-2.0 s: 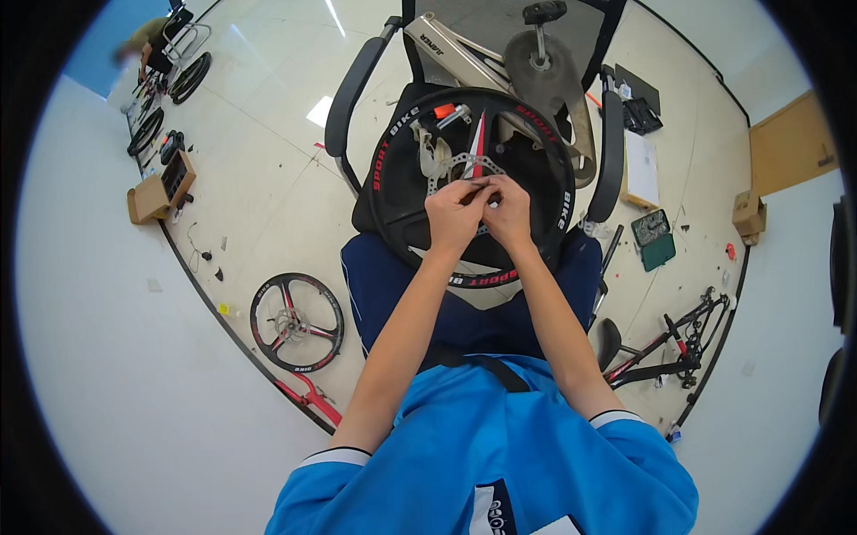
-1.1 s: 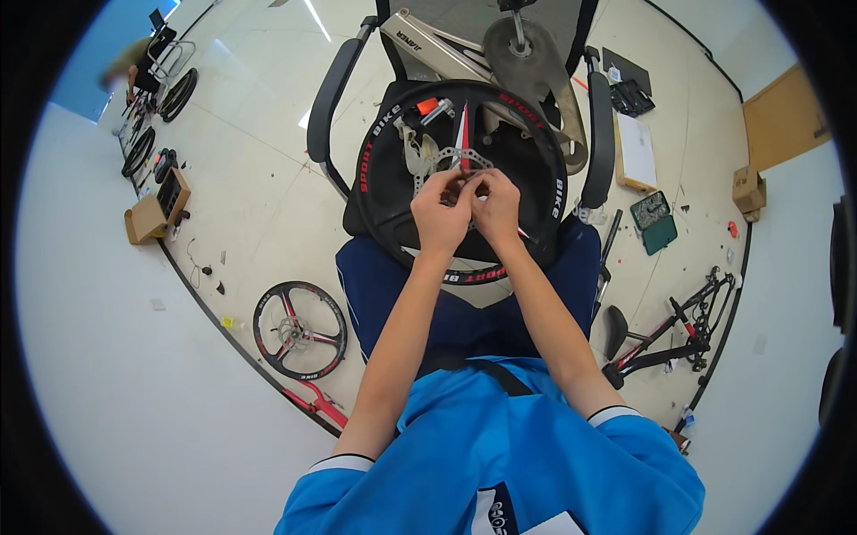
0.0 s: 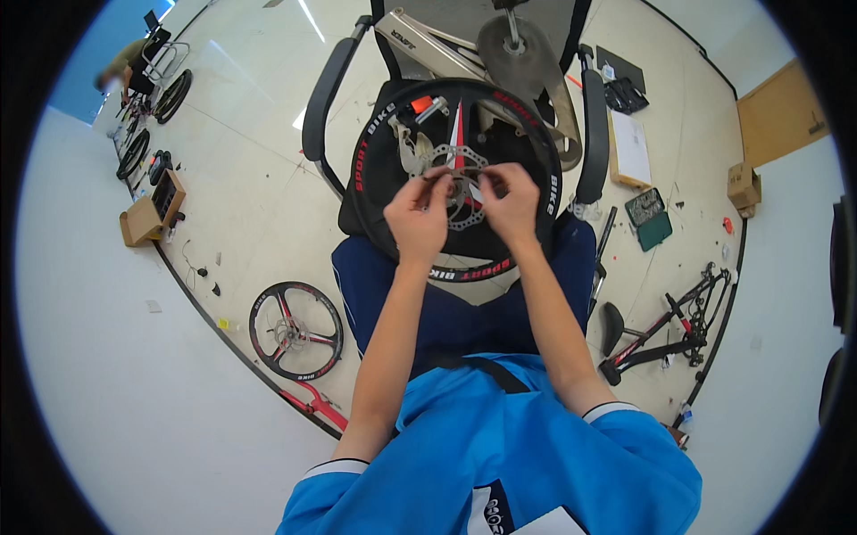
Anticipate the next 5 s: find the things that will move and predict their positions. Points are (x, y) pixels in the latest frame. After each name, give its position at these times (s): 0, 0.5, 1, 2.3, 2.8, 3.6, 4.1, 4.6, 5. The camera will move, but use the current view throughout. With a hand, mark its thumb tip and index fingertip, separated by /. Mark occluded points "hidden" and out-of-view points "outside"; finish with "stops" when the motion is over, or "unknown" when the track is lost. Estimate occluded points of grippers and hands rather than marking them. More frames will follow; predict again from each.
small black hex key: (437, 177) (398, 215) (421, 179) (424, 176) (443, 179) (448, 175) (447, 173) stops
left hand: (444, 179)/(445, 171) (418, 217)/(418, 210) (432, 181)/(432, 176) (435, 178)/(435, 172) (443, 181)/(439, 173) (448, 179)/(446, 166) stops
right hand: (484, 179)/(486, 173) (507, 181)/(508, 175) (470, 214)/(472, 210) (505, 221)/(505, 216) (458, 189)/(461, 175) (451, 181)/(452, 171) stops

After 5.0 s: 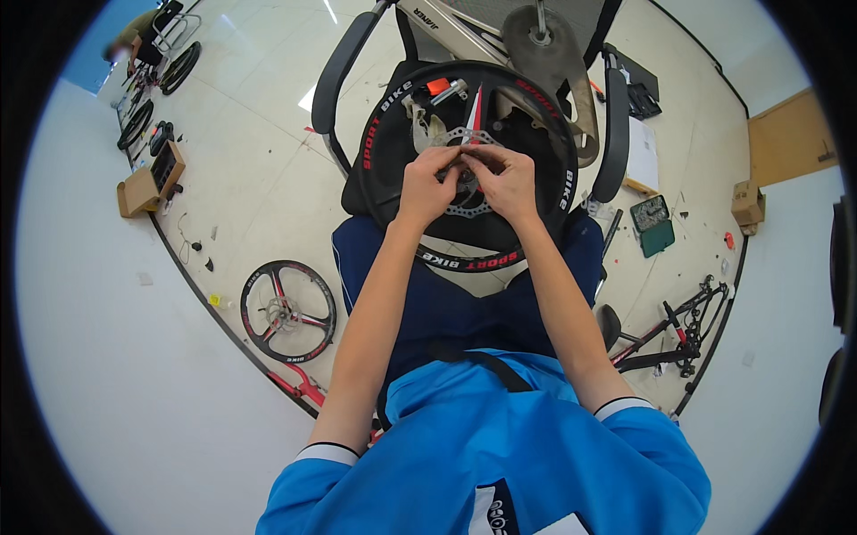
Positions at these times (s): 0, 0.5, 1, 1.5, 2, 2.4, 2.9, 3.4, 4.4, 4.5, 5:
small black hex key: (465, 152) (455, 161) (469, 151) (552, 174) (583, 266) (555, 241) (479, 198) (475, 199) (482, 197) (484, 196) (468, 198)
left hand: (460, 166)/(462, 149) (458, 165)/(459, 153) (461, 164)/(463, 153) (474, 163)/(466, 157) (525, 189)/(527, 185) (527, 230)/(529, 220) (468, 195)/(467, 182) (465, 196)/(462, 186) (466, 198)/(465, 187) (468, 195)/(465, 186) (460, 202)/(463, 189)
right hand: (465, 160)/(465, 151) (461, 162)/(465, 155) (468, 157)/(466, 144) (549, 180)/(545, 172) (579, 271)/(578, 264) (555, 243)/(555, 238) (476, 207)/(479, 196) (471, 209)/(472, 197) (466, 200)/(466, 187) (470, 193)/(472, 185) (469, 207)/(467, 194)

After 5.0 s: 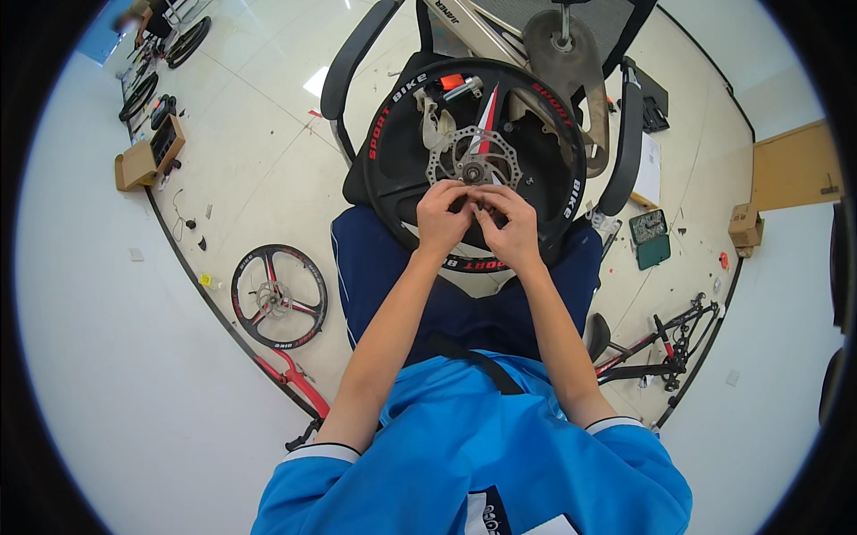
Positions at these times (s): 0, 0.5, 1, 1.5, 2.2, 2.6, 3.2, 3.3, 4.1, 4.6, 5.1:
small black hex key: (474, 198) (479, 197) (473, 189) (481, 193) (488, 190) (542, 218) (515, 240) (515, 239) (516, 248) (490, 241) (499, 250)
left hand: (465, 201)/(469, 188) (476, 203)/(474, 188) (476, 191)/(468, 186) (476, 195)/(475, 185) (474, 194)/(473, 185) (479, 186)/(465, 186) (476, 192)/(464, 192) (475, 192)/(464, 192) (509, 246)/(507, 237) (495, 243)/(495, 231) (507, 250)/(507, 239)
right hand: (474, 207)/(474, 194) (478, 203)/(477, 191) (470, 194)/(479, 178) (468, 194)/(478, 174) (486, 192)/(490, 173) (529, 206)/(533, 197) (497, 231)/(505, 217) (497, 229)/(503, 217) (516, 239)/(512, 243) (525, 183)/(526, 178) (538, 202)/(537, 194)

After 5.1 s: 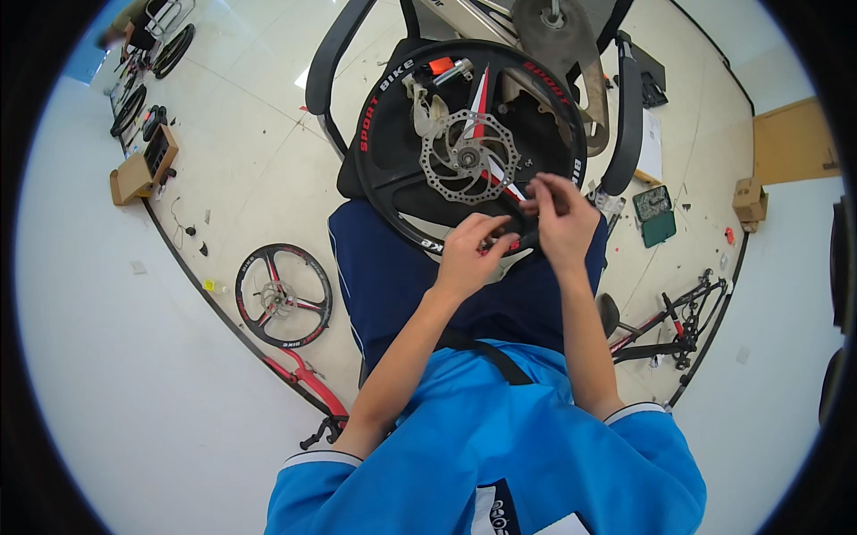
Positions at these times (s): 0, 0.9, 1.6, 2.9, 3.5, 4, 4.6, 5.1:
small black hex key: (499, 235) (449, 189) (445, 187) (452, 179) (448, 177) (443, 176) (442, 173) (449, 176)
left hand: (508, 236)/(508, 224) (449, 187)/(455, 167) (448, 186)/(453, 159) (450, 177)/(452, 163) stops
right hand: (537, 184)/(536, 176) (453, 202)/(454, 190) (450, 194)/(451, 181) (452, 183)/(458, 176) (454, 183)/(455, 171) (445, 185)/(449, 172) (452, 180)/(449, 167) (460, 184)/(453, 170)

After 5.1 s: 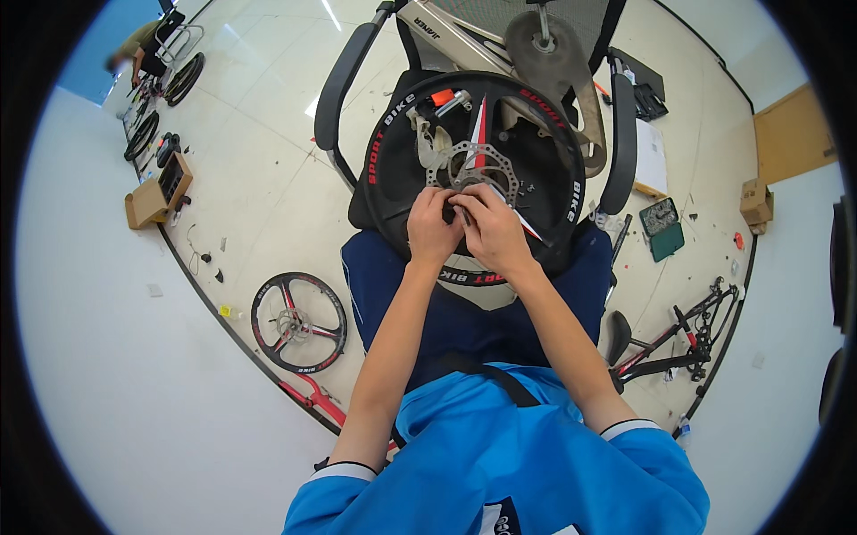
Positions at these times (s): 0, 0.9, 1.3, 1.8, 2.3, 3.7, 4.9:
small black hex key: (454, 206) (515, 212) (518, 220) (516, 237) (516, 241) (438, 258) (450, 211)
left hand: (458, 208)/(454, 194) (458, 201)/(452, 195) (459, 198)/(449, 200) (456, 197)/(447, 200) (457, 197)/(447, 201) (448, 252)/(445, 252) (447, 224)/(448, 213)
right hand: (464, 214)/(457, 201) (507, 215)/(499, 214) (512, 225)/(505, 226) (511, 242)/(503, 242) (511, 245)/(504, 248) (532, 157)/(527, 166) (452, 207)/(453, 194)

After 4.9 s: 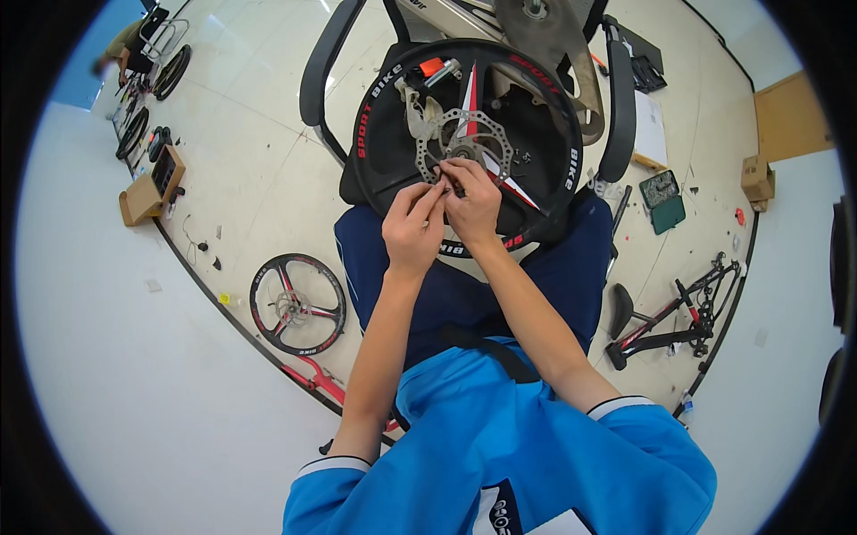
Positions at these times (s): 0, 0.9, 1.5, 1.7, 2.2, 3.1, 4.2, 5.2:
small black hex key: (443, 181) (444, 176) (440, 166) (442, 178) (449, 177) (440, 164) (438, 169) (451, 151)
left hand: (440, 194)/(441, 182) (441, 188)/(440, 176) (442, 170)/(437, 163) (443, 190)/(438, 183) (450, 193)/(449, 187) (441, 170)/(433, 167) (447, 162)/(446, 150) (455, 156)/(448, 143)
right hand: (445, 177)/(445, 163) (448, 171)/(447, 163) (444, 170)/(441, 160) (447, 172)/(449, 162) (447, 172)/(451, 160) (445, 169)/(447, 152) (451, 163)/(454, 150) (452, 161)/(454, 151)

